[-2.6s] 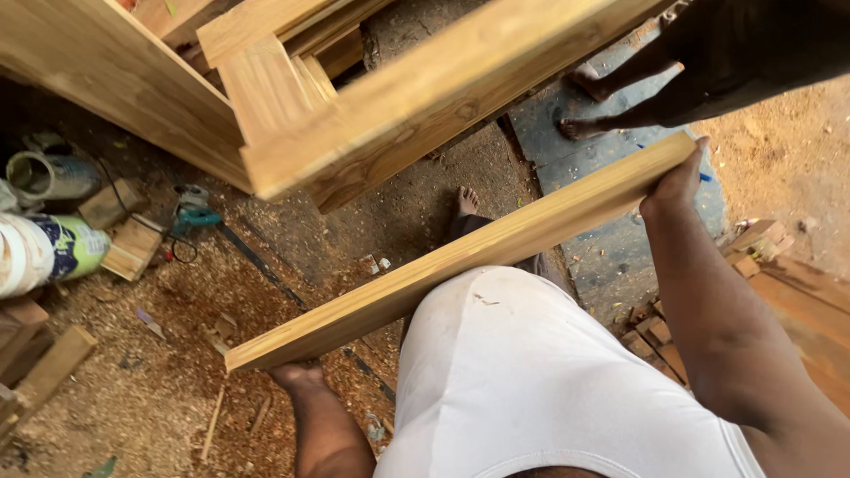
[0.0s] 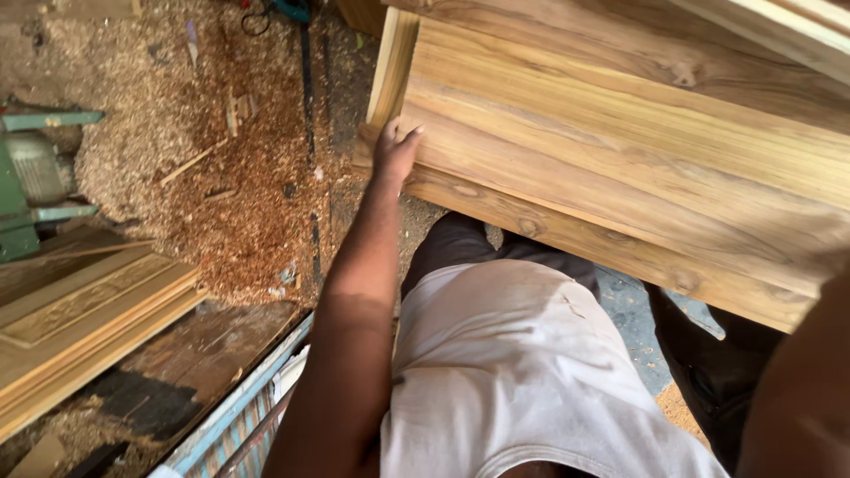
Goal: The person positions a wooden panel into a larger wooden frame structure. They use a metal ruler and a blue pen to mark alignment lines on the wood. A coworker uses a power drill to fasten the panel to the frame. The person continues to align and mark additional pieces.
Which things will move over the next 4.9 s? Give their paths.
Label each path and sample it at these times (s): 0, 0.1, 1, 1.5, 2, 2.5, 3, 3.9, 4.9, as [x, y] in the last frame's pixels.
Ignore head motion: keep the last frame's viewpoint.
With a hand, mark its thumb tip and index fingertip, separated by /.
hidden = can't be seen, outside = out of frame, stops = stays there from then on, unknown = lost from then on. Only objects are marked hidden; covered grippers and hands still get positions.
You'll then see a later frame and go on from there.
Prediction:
glued wooden panel: [618, 162] [628, 162] [660, 205] stops
blue pen: hidden hidden [306, 365] [296, 353] [336, 374] [619, 363] [729, 405] [783, 389] [759, 397]
light wooden door frame: [681, 168] [681, 168] [681, 168] [681, 168] [681, 168] [672, 237] [646, 244] [657, 232] [644, 255]
left hand: [422, 130]/[397, 119] [413, 138]/[396, 124] [398, 224]/[387, 212] [398, 223]/[389, 213] [396, 207]/[383, 186] [460, 113]/[411, 48] [493, 118]/[455, 39] [494, 118]/[449, 54] [485, 123]/[456, 41]

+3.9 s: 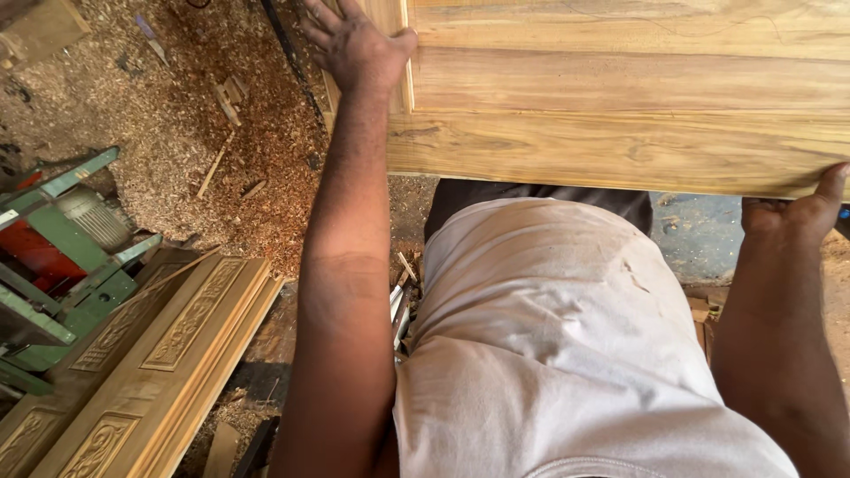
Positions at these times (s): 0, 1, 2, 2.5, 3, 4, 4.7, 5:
blue pen: [843, 212] [816, 230] outside hidden hidden hidden [672, 83] [606, 37]
light wooden door frame: [664, 80] [726, 105] [682, 94] [661, 89] [646, 88] [647, 85] [632, 76] [594, 55]
left hand: [407, 36]/outside [406, 44]/outside [419, 34]/outside [418, 31]/outside [424, 31]/outside [424, 20]/outside [417, 43]/outside [415, 42]/outside
right hand: outside/[813, 153] [837, 186]/[801, 183] outside/[823, 164] outside/[818, 154] outside/[815, 141] [843, 150]/[811, 132] [658, 74]/[734, 35] [583, 35]/outside

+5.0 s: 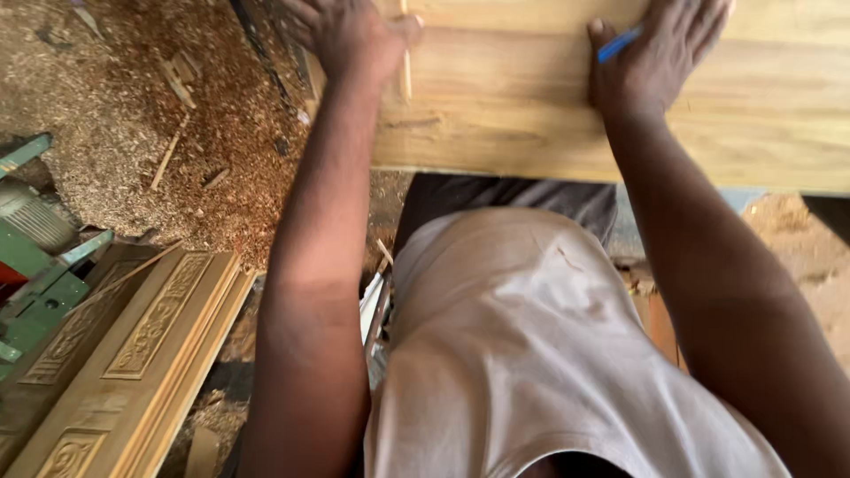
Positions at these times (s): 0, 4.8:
blue pen: [619, 44] [598, 92]
right hand: [596, 40]/outside [582, 75]/[641, 38]

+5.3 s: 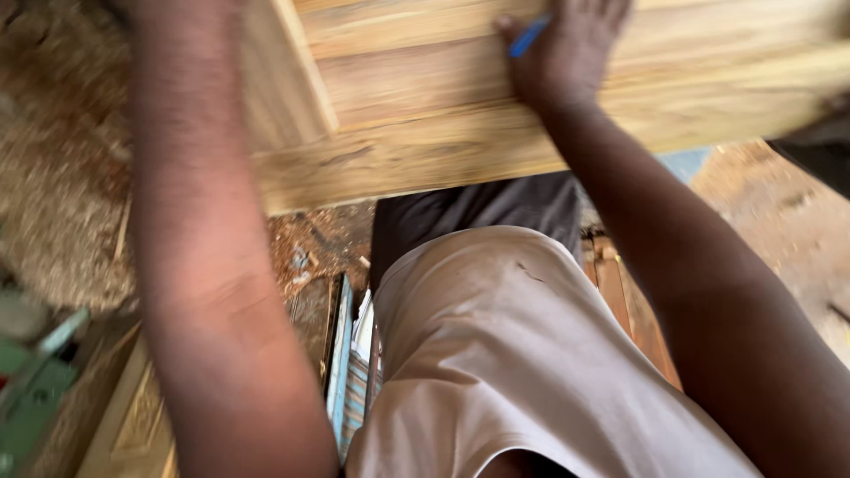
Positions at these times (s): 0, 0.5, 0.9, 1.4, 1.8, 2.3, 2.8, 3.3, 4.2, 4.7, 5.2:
blue pen: [529, 37] [537, 27] [526, 34] outside outside outside outside outside outside hidden hidden
right hand: [502, 23]/outside [506, 16]/outside [497, 25]/outside outside outside outside outside outside outside unknown

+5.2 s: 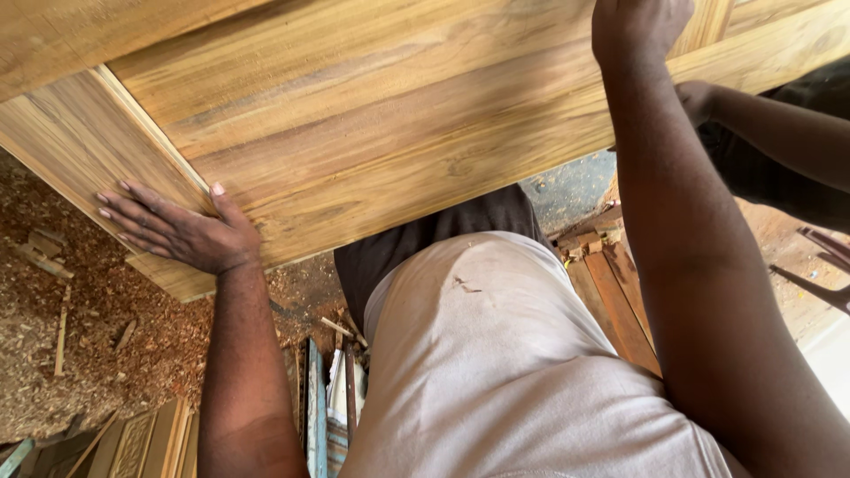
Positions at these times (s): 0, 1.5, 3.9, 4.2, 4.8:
blue pen: hidden [656, 66] hidden [591, 90] [647, 28]
left hand: [208, 181]/[121, 186] [212, 184]/[126, 192] [231, 186]/[129, 204] [236, 174]/[130, 184] [246, 177]/[156, 182]
right hand: outside/[627, 0] [646, 72]/[656, 58] [447, 43]/[458, 56] [577, 55]/[585, 60] [622, 11]/[617, 6]

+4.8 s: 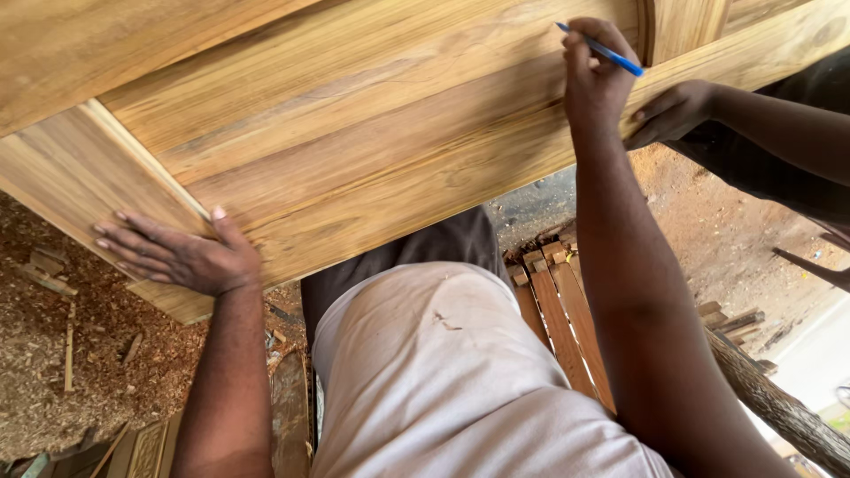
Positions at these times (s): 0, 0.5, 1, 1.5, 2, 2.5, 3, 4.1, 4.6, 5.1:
blue pen: [602, 50] [639, 50] outside [652, 52] [521, 231] [561, 300] [516, 249] outside outside [493, 214]
light wooden door frame: [458, 73] [458, 73] [458, 73] [458, 73] [458, 73] [458, 73] [458, 73] [458, 73] outside hidden
left hand: [211, 209]/[120, 219] [202, 211]/[121, 220] [207, 209]/[125, 215] [201, 210]/[117, 216] [244, 188]/[145, 195] [257, 244]/[246, 226] [241, 291]/[227, 293] outside outside unknown
right hand: [577, 34]/[571, 29] [612, 25]/[611, 20] [695, 2]/[690, 1] [607, 61]/[591, 54] [491, 252]/[485, 248] [539, 301]/[539, 299] [493, 254]/[491, 242] outside outside [470, 209]/[469, 197]

